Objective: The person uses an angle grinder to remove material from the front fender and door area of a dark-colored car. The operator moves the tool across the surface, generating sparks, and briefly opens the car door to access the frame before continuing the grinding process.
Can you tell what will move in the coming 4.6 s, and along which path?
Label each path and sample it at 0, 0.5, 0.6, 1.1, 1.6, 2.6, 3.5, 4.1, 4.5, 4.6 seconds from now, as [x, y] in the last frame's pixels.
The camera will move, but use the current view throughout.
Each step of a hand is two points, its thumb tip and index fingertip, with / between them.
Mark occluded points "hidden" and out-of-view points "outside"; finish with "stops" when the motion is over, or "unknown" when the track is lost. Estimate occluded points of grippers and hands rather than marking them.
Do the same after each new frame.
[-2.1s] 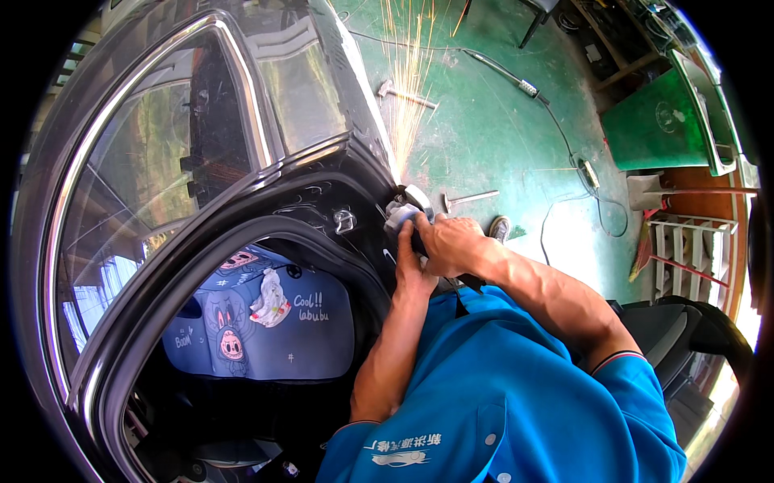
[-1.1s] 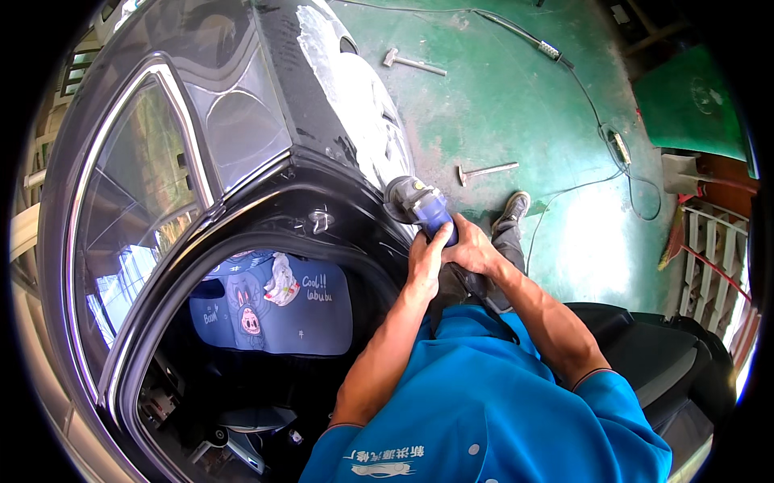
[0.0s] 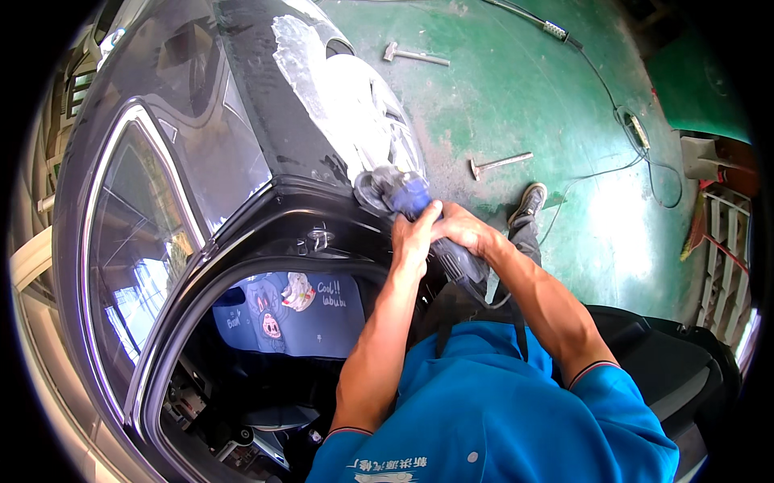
blue and grey corded angle grinder: [415, 204] [415, 201] [417, 214] [405, 192] [420, 205] [425, 221] [432, 219] [402, 177] [403, 171] [404, 170]
left hand: [436, 203]/[429, 209] [433, 207]/[424, 208] [434, 213]/[424, 215] [429, 198]/[421, 200] [436, 212]/[431, 211] [440, 229]/[434, 222] [447, 227]/[446, 222] [422, 181]/[413, 188] [423, 173]/[417, 182] [423, 176]/[420, 179]
right hand: [423, 238]/[422, 222] [424, 239]/[417, 225] [425, 242]/[418, 228] [420, 227]/[414, 216] [429, 241]/[424, 222] [432, 254]/[430, 231] [449, 252]/[437, 237] [416, 210]/[407, 203] [419, 202]/[411, 193] [423, 204]/[415, 194]

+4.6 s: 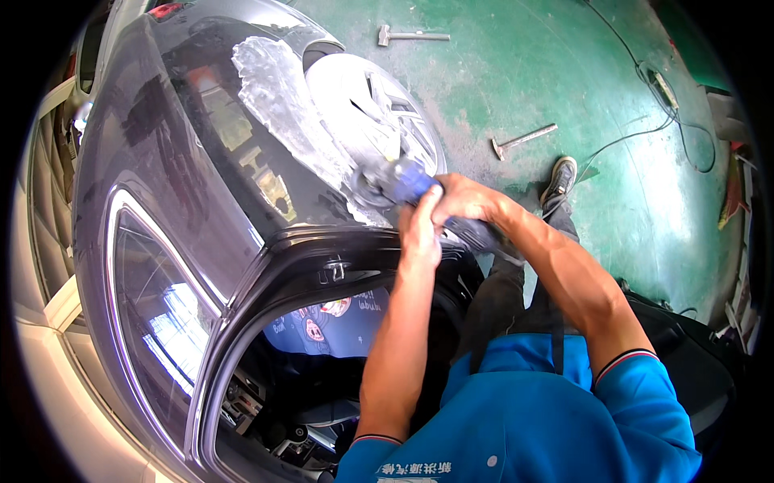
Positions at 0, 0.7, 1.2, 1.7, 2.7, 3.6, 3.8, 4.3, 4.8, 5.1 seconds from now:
blue and grey corded angle grinder: [412, 185] [411, 175] [418, 179] [405, 168] [415, 182] [426, 198] [451, 212] [440, 210] [430, 193] [409, 167]
left hand: [434, 190]/[433, 190] [430, 176]/[435, 167] [432, 175]/[433, 171] [430, 164]/[428, 170] [434, 183]/[440, 175] [443, 197]/[453, 183] [468, 215]/[475, 206] [458, 212]/[459, 210] [451, 188]/[451, 190] [433, 170]/[436, 170]
right hand: [437, 223]/[429, 207] [448, 207]/[438, 180] [446, 210]/[436, 187] [437, 206]/[429, 191] [451, 214]/[440, 190] [464, 221]/[455, 194] [485, 242]/[480, 216] [466, 243]/[459, 224] [454, 223]/[449, 210] [437, 205]/[431, 190]

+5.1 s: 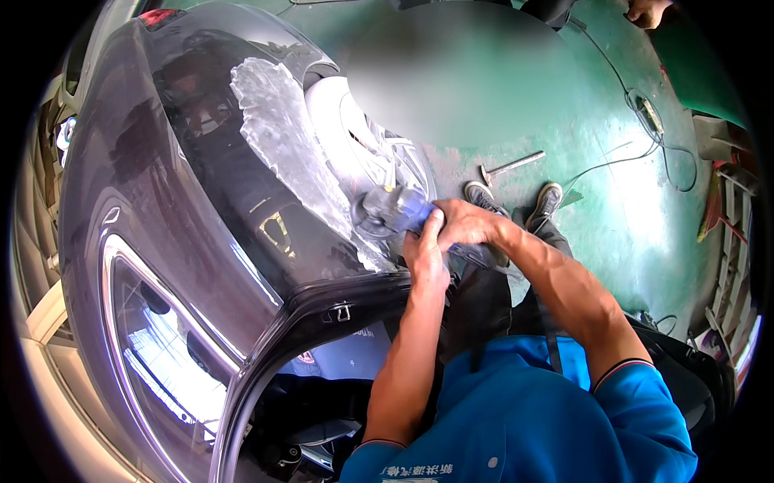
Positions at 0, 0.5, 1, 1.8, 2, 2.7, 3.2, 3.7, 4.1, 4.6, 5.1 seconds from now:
blue and grey corded angle grinder: [411, 211] [415, 214] [400, 209] [426, 229] [420, 238] [398, 203] [396, 198] [399, 201] [396, 184] [391, 199] [376, 178]
left hand: [436, 216]/[437, 213] [434, 215]/[433, 208] [425, 209]/[430, 209] [452, 235]/[449, 227] [443, 238]/[439, 232] [423, 203]/[420, 203] [422, 191]/[418, 187] [422, 197]/[421, 192] [419, 181]/[414, 187] [419, 188]/[413, 193] [408, 175]/[406, 186]
right hand: [440, 250]/[431, 233] [441, 249]/[430, 229] [430, 245]/[426, 232] [446, 268]/[447, 238] [440, 272]/[439, 248] [418, 237]/[417, 223] [422, 224]/[424, 197] [429, 232]/[424, 204] [415, 216]/[415, 204] [418, 223]/[415, 213] [407, 216]/[406, 205]

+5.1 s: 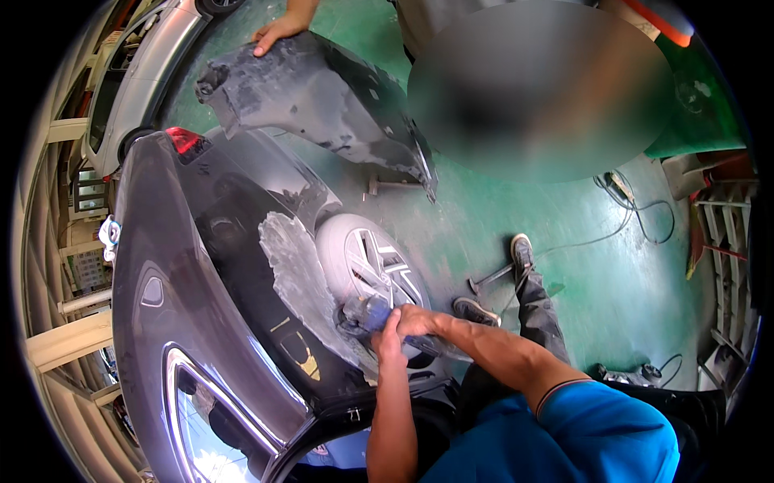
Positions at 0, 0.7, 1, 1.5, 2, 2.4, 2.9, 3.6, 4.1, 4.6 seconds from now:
blue and grey corded angle grinder: [376, 314] [389, 334] [387, 331] [396, 339] [387, 332] [388, 328] [395, 336] [383, 321] [387, 330] [381, 325]
left hand: [400, 313]/[400, 317] [405, 331]/[406, 325] [401, 326]/[399, 320] [410, 331]/[408, 327] [403, 329]/[402, 322] [403, 325]/[401, 317] [410, 332]/[410, 326] [401, 319]/[401, 320] stops
right hand: [400, 343]/[400, 333] [413, 354]/[413, 332] [412, 350]/[411, 326] [420, 358]/[416, 336] [416, 350]/[413, 328] [414, 345]/[413, 325] [417, 353]/[417, 331] [405, 348]/[406, 331] [403, 350]/[402, 342] [398, 343]/[397, 338]

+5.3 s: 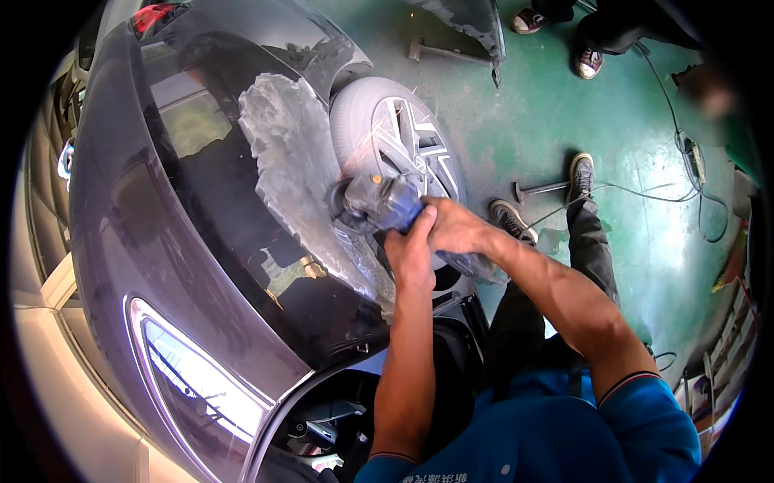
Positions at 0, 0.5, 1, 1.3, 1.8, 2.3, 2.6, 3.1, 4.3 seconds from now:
blue and grey corded angle grinder: [400, 206] [402, 192] [399, 187] [401, 188] [406, 196] [394, 190] [404, 211] [428, 252] [415, 223]
left hand: [430, 210]/[420, 208] [428, 190]/[421, 180] [423, 186]/[418, 173] [424, 189]/[421, 175] [429, 193]/[422, 183] [420, 190]/[412, 182] [435, 213]/[428, 205] [450, 241]/[441, 236] [440, 218]/[435, 212]
right hand: [424, 243]/[423, 222] [429, 220]/[433, 194] [435, 210]/[433, 185] [437, 213]/[436, 189] [435, 219]/[436, 197] [424, 217]/[428, 194] [434, 242]/[435, 222] [449, 273]/[447, 256] [441, 244]/[440, 222]

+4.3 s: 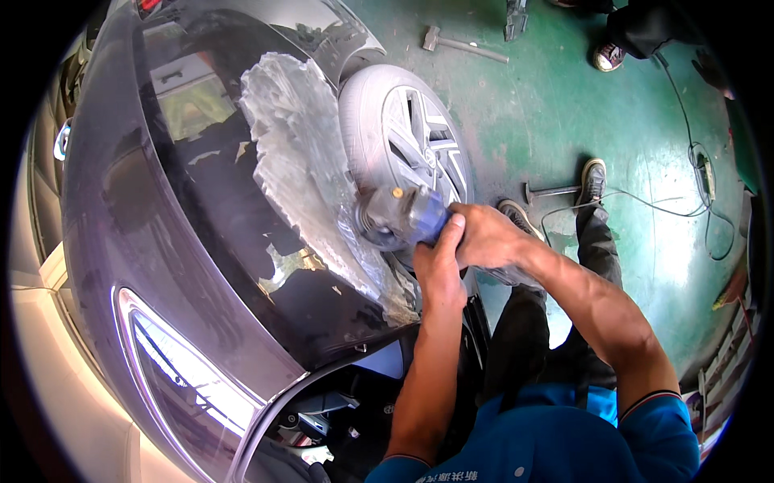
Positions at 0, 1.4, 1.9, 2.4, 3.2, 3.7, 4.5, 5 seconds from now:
blue and grey corded angle grinder: [424, 217] [425, 225] [431, 238] [424, 242] [429, 218] [421, 207] [401, 157] [405, 154]
left hand: [453, 215]/[447, 207] [451, 231]/[440, 210] [456, 239]/[451, 226] [454, 248]/[449, 230] [454, 209]/[442, 202] [450, 196]/[433, 188] [434, 160]/[427, 158] [432, 151]/[419, 142]
right hand: [451, 242]/[451, 218] [457, 250]/[461, 225] [462, 261]/[464, 236] [462, 268]/[465, 241] [450, 244]/[451, 229] [443, 231]/[443, 209] [423, 190]/[423, 169] [432, 171]/[426, 144]

